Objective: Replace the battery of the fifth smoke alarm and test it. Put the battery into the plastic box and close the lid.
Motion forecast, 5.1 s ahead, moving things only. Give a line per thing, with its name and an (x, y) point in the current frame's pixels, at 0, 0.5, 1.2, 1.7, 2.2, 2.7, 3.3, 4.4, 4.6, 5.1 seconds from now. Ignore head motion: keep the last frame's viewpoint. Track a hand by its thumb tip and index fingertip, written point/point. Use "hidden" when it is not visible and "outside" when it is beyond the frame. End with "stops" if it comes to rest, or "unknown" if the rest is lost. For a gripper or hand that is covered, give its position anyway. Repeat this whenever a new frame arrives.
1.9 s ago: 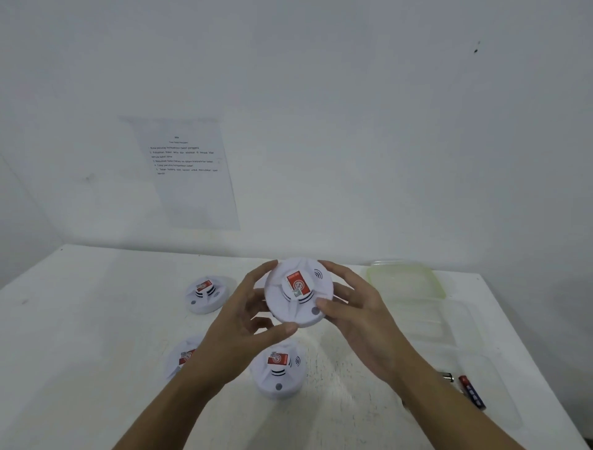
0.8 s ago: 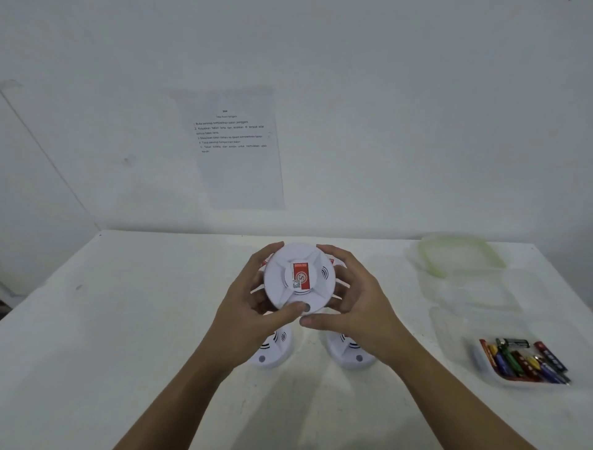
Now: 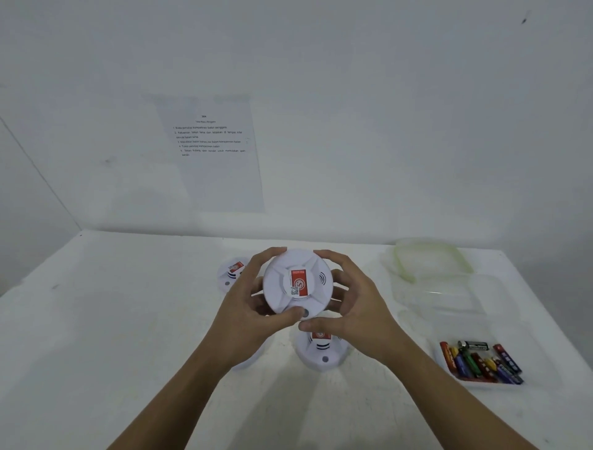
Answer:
white round smoke alarm: (297, 283) (307, 286) (305, 280) (305, 279) (304, 279) (278, 273) (187, 267) (170, 306) stops
left hand: (302, 311)/(286, 256) (313, 319)/(300, 261) (309, 311)/(299, 255) (310, 310)/(300, 254) (309, 309)/(300, 253) (275, 306)/(261, 247) (166, 296)/(157, 239) (146, 323)/(154, 284) (146, 325)/(146, 287) (149, 324)/(154, 285)
right hand: (299, 326)/(310, 258) (317, 331)/(322, 261) (313, 324)/(319, 252) (313, 324)/(319, 252) (312, 324)/(318, 252) (284, 312)/(292, 247) (177, 301)/(191, 241) (151, 325)/(169, 293) (152, 326)/(170, 296) (154, 324)/(166, 300)

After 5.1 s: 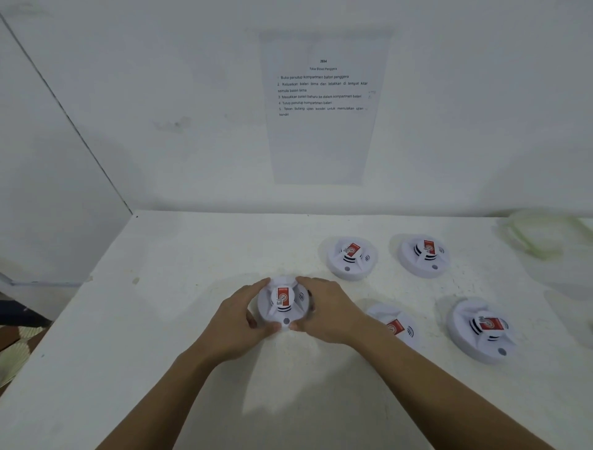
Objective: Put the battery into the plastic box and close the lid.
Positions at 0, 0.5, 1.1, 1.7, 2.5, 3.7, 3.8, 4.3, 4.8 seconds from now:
clear lid with green rim: (550, 234) (550, 234) (550, 234) (550, 234) (550, 232) outside outside outside outside
left hand: (281, 322)/(273, 276) (309, 288)/(307, 267) (566, 280)/(562, 276) (563, 230)/(550, 224) (527, 235)/(507, 221) outside outside outside outside
right hand: (286, 321)/(288, 292) (330, 281)/(329, 262) outside outside (591, 232)/(588, 219) outside outside outside outside

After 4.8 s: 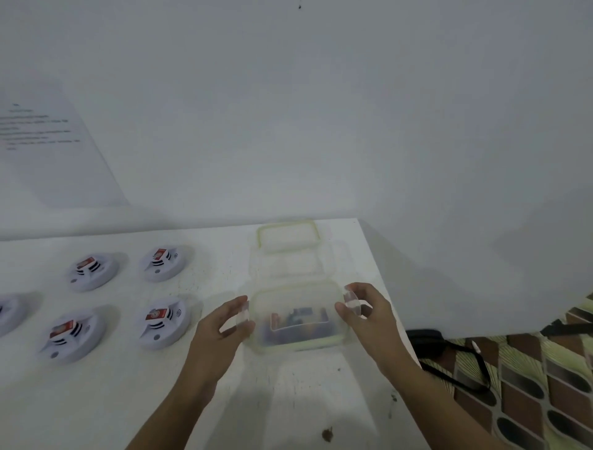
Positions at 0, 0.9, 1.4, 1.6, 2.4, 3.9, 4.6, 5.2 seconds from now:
clear lid with green rim: (296, 315) (293, 334) (292, 332) (291, 329) (294, 332) (298, 351) stops
clear plastic box with batteries: (296, 328) (293, 345) (292, 344) (291, 340) (297, 341) (299, 362) stops
clear lid with green rim: (288, 236) (288, 236) (288, 236) (288, 236) (288, 236) (288, 236) (291, 232) (285, 202)
left hand: (251, 321)/(248, 296) (255, 336)/(249, 309) (259, 337)/(256, 313) (264, 337)/(262, 302) (271, 327)/(270, 316) (260, 269)/(255, 271) (264, 240)/(256, 225) (246, 207)/(253, 192)
right hand: (337, 302)/(345, 291) (327, 311)/(327, 288) (323, 313)/(316, 295) (317, 308)/(321, 294) (312, 381)/(314, 302) (330, 238)/(334, 244) (314, 234)/(327, 223) (322, 204)/(321, 194)

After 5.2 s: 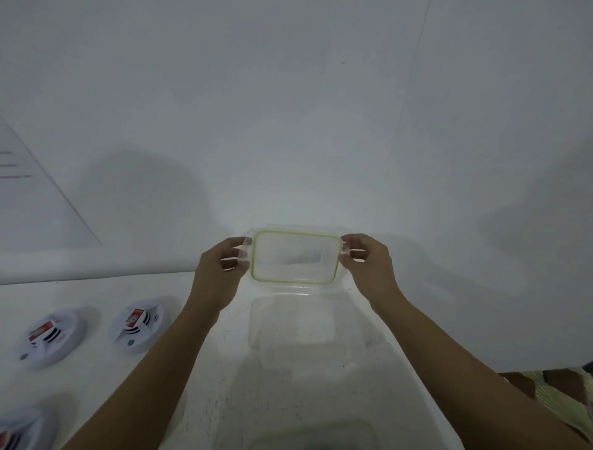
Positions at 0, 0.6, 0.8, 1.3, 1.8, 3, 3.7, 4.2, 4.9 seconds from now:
clear lid with green rim: (296, 258) (296, 296) (300, 317) (307, 331) (305, 326) (307, 322) (305, 324) (307, 321) (310, 323)
left hand: (244, 260)/(253, 243) (233, 310)/(240, 298) (239, 326)/(249, 321) (262, 334)/(262, 319) (280, 341)/(253, 304) (280, 325)/(261, 299) (279, 317)/(281, 308) (282, 308)/(280, 295) (280, 305)/(281, 291)
right hand: (343, 254)/(341, 241) (359, 300)/(353, 297) (361, 323)/(355, 327) (359, 331)/(359, 333) (345, 324)/(356, 295) (339, 308)/(341, 287) (337, 315)/(338, 291) (332, 307)/(330, 283) (323, 331)/(346, 290)

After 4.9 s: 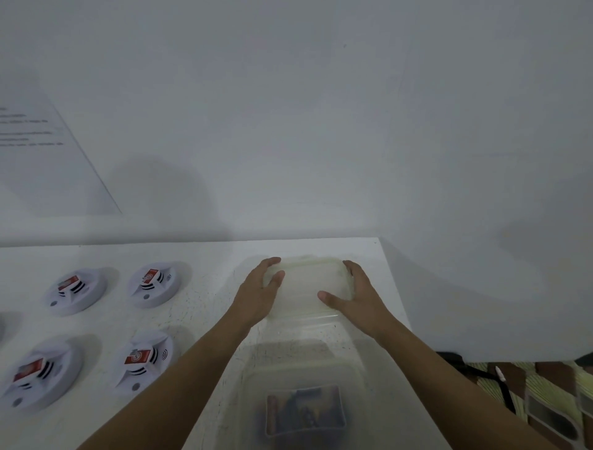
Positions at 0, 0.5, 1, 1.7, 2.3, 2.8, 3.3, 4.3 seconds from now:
left hand: (280, 267)/(282, 257) (278, 268)/(271, 254) (278, 266)/(268, 260) (272, 290)/(266, 283) (276, 278)/(257, 252) (300, 331)/(287, 258) (301, 328)/(290, 260) (279, 281)/(276, 273)
right hand: (317, 289)/(341, 258) (326, 275)/(332, 260) (330, 272)/(336, 259) (340, 274)/(335, 278) (334, 287)/(344, 259) (319, 328)/(327, 259) (318, 327)/(320, 260) (313, 329)/(325, 260)

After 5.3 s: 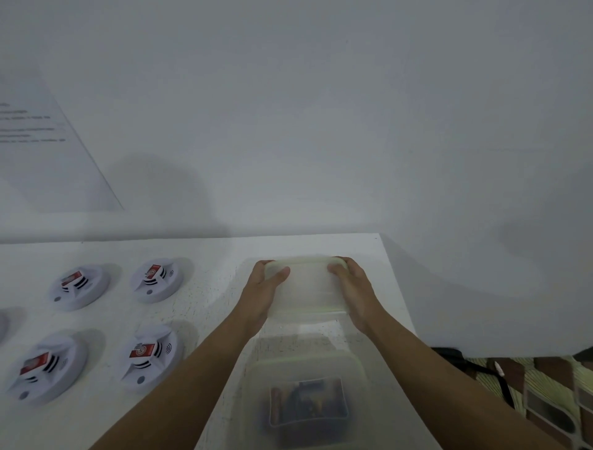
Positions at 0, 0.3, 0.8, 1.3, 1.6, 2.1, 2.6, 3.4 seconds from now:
clear lid with green rim: (307, 400) (307, 400) (307, 400) (307, 400) (307, 400) (307, 397) (311, 358) (311, 342)
clear plastic box with batteries: (308, 410) (308, 410) (308, 410) (308, 410) (308, 410) (307, 411) (311, 368) (311, 352)
left hand: (287, 268)/(283, 265) (279, 260)/(271, 249) (261, 291)/(259, 281) (265, 290)/(260, 282) (263, 299)/(253, 289) (260, 374)/(262, 386) (275, 343)/(258, 313) (276, 328)/(258, 289)
right hand: (332, 265)/(327, 261) (332, 263)/(334, 250) (342, 283)/(350, 271) (338, 281)/(348, 274) (347, 295)/(356, 280) (339, 373)/(347, 365) (346, 336)/(358, 309) (344, 318)/(352, 292)

